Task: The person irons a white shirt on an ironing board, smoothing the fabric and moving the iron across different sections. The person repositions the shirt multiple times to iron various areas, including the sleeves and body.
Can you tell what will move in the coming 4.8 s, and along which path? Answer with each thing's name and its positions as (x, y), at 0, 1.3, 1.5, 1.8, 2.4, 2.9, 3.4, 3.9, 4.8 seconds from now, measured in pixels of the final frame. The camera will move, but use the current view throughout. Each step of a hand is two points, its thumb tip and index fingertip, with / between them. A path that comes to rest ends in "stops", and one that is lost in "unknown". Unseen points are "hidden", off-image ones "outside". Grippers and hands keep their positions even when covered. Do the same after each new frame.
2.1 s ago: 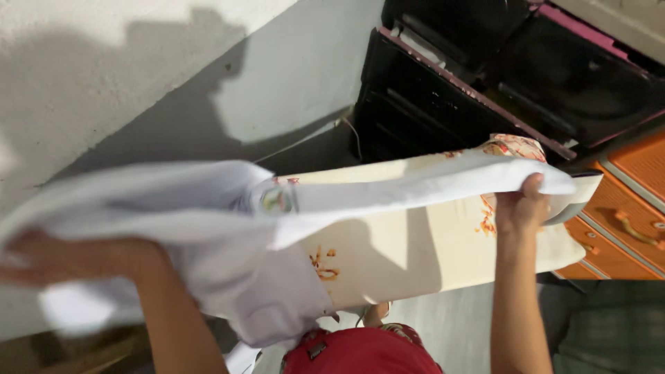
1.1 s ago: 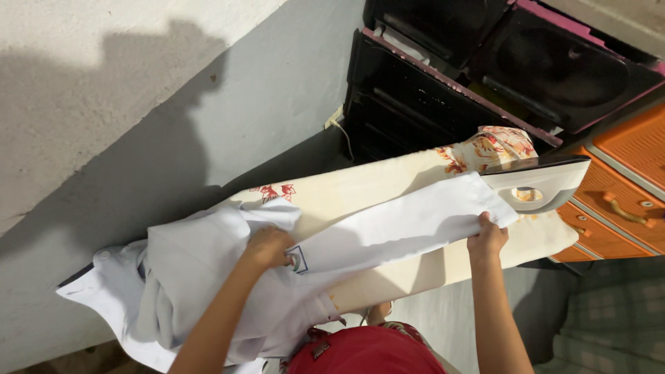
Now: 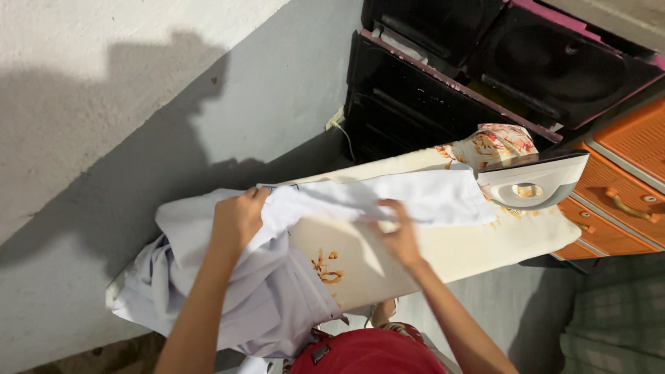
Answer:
white long-sleeved shirt: (255, 260) (277, 249) (270, 250) (271, 246) (271, 246) (267, 246) (265, 256) (262, 257) (260, 252)
white and grey iron: (533, 183) (533, 183) (533, 183) (533, 183) (533, 183) (533, 183) (528, 167) (467, 200) (450, 199)
left hand: (257, 205)/(264, 196) (253, 206)/(252, 207) (233, 195)/(228, 199) (243, 199)/(234, 200) (259, 207)/(244, 197) (342, 239)/(331, 205) (347, 245)/(333, 209) stops
right hand: (372, 224)/(380, 205) (467, 202)/(484, 205) (460, 194)/(468, 191) (428, 163)/(440, 143) (453, 155)/(457, 150) (433, 208)/(440, 190) (530, 187)/(544, 178) (475, 206)/(485, 189) (464, 213)/(470, 191)

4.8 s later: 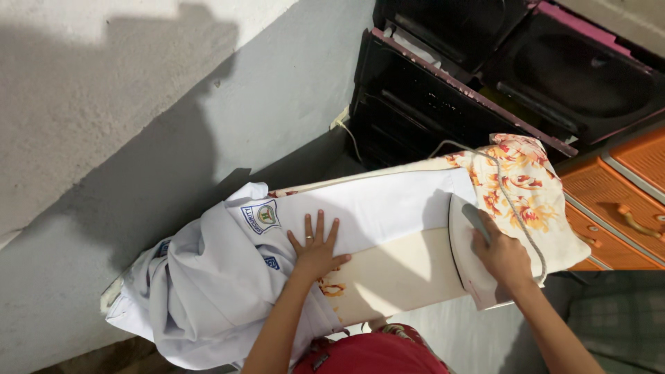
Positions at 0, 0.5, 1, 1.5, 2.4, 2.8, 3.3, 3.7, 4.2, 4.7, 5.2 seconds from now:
white and grey iron: (482, 249) (481, 200) (488, 213) (479, 216) (454, 240) (436, 189) (451, 256) (434, 189) (492, 276) (473, 220) (476, 237)
left hand: (351, 259)/(335, 220) (350, 259)/(343, 225) (365, 272)/(365, 243) (366, 273)/(365, 243) (364, 273)/(363, 243) (365, 273)/(364, 244) (364, 274)/(363, 244) (364, 273)/(364, 243) (351, 270)/(359, 246) (344, 260)/(353, 246) (345, 262)/(353, 247)
right hand: (475, 233)/(482, 210) (481, 177)/(489, 160) (489, 196)/(495, 177) (479, 201)/(485, 180) (452, 218)/(463, 200) (435, 163)/(445, 148) (449, 233)/(460, 215) (434, 162)/(446, 145) (492, 259)/(502, 239) (463, 206)/(469, 186) (469, 221)/(476, 200)

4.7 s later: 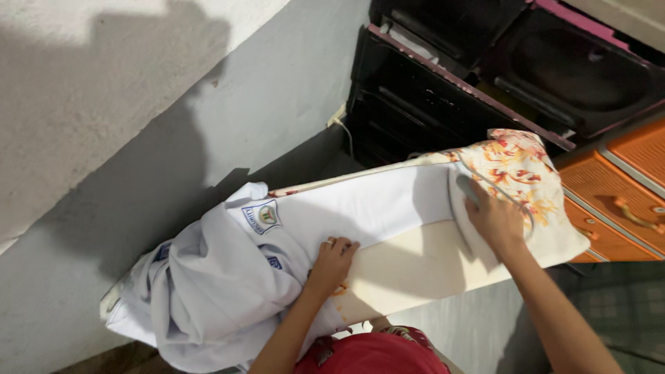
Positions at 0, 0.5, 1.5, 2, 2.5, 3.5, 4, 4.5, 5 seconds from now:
white and grey iron: (478, 216) (482, 234) (489, 233) (476, 193) (455, 202) (429, 196) (428, 199) (428, 195) (417, 238)
left hand: (348, 259)/(357, 244) (349, 260)/(357, 246) (350, 257)/(356, 245) (350, 254)/(355, 235) (351, 252)/(349, 243) (256, 200)/(249, 197) stops
right hand: (468, 203)/(473, 182) (474, 218)/(481, 196) (486, 218)/(493, 197) (475, 175)/(482, 156) (450, 181)/(457, 163) (426, 168)/(436, 154) (426, 170)/(437, 155) (426, 168)/(436, 154) (415, 216)/(427, 200)

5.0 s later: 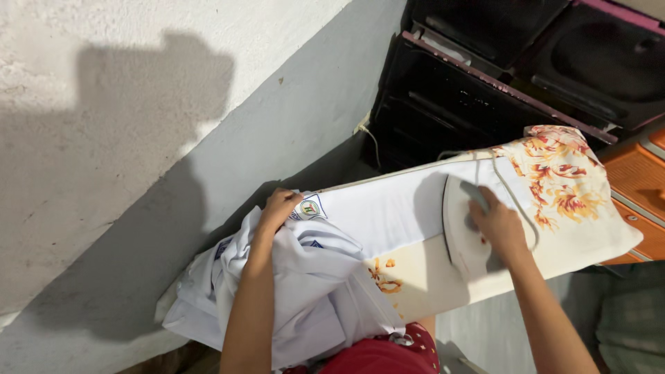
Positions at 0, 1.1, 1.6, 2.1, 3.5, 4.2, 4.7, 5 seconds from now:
white and grey iron: (473, 226) (495, 187) (481, 215) (456, 223) (428, 218) (414, 207) (412, 227) (396, 210)
right hand: (471, 204)/(480, 189) (495, 160)/(506, 144) (477, 196)/(483, 177) (451, 208)/(455, 186) (421, 201)/(423, 178) (406, 186)/(412, 164) (408, 211)/(411, 187) (388, 192)/(393, 169)

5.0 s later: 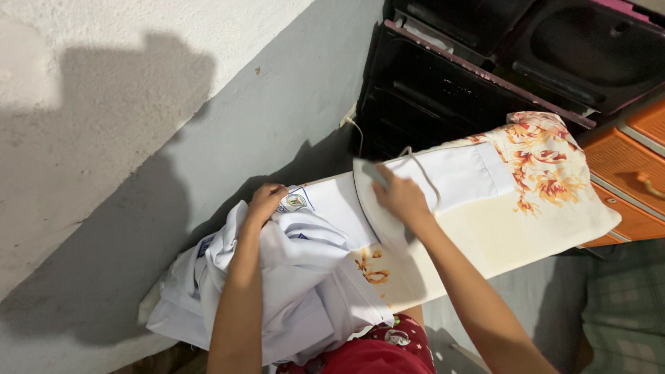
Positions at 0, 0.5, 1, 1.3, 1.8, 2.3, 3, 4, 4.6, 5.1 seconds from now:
white and grey iron: (381, 204) (374, 208) (390, 267) (367, 218) (390, 263) (378, 208) (397, 195) (427, 221) (424, 186) (441, 239)
right hand: (374, 185)/(379, 162) (367, 190)/(370, 167) (380, 252)/(384, 224) (359, 199)/(362, 174) (382, 246)/(386, 218) (367, 185)/(372, 162) (387, 174)/(393, 152) (420, 203)/(425, 181) (417, 167)/(422, 149) (438, 223)/(444, 198)

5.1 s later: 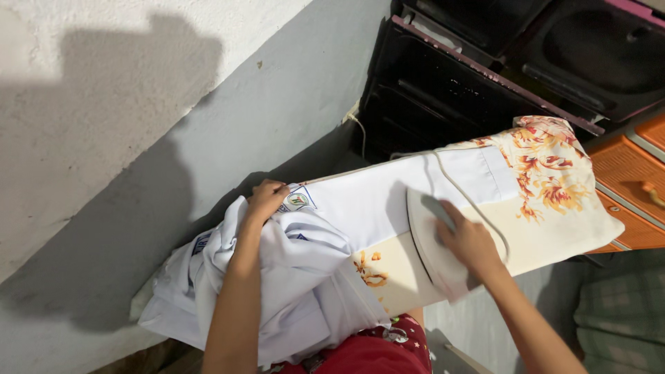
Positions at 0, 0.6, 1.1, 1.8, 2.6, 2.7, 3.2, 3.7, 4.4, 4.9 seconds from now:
white and grey iron: (441, 242) (410, 230) (390, 192) (376, 200) (354, 199) (357, 210) (353, 226) (375, 256) (407, 246) (400, 197)
right hand: (439, 225)/(445, 201) (405, 216)/(410, 191) (381, 171)/(386, 146) (367, 178)/(371, 153) (343, 178)/(347, 155) (346, 191)/(350, 167) (340, 206)/(343, 182) (362, 239)/(364, 211) (401, 232)/(405, 206) (392, 177)/(397, 153)

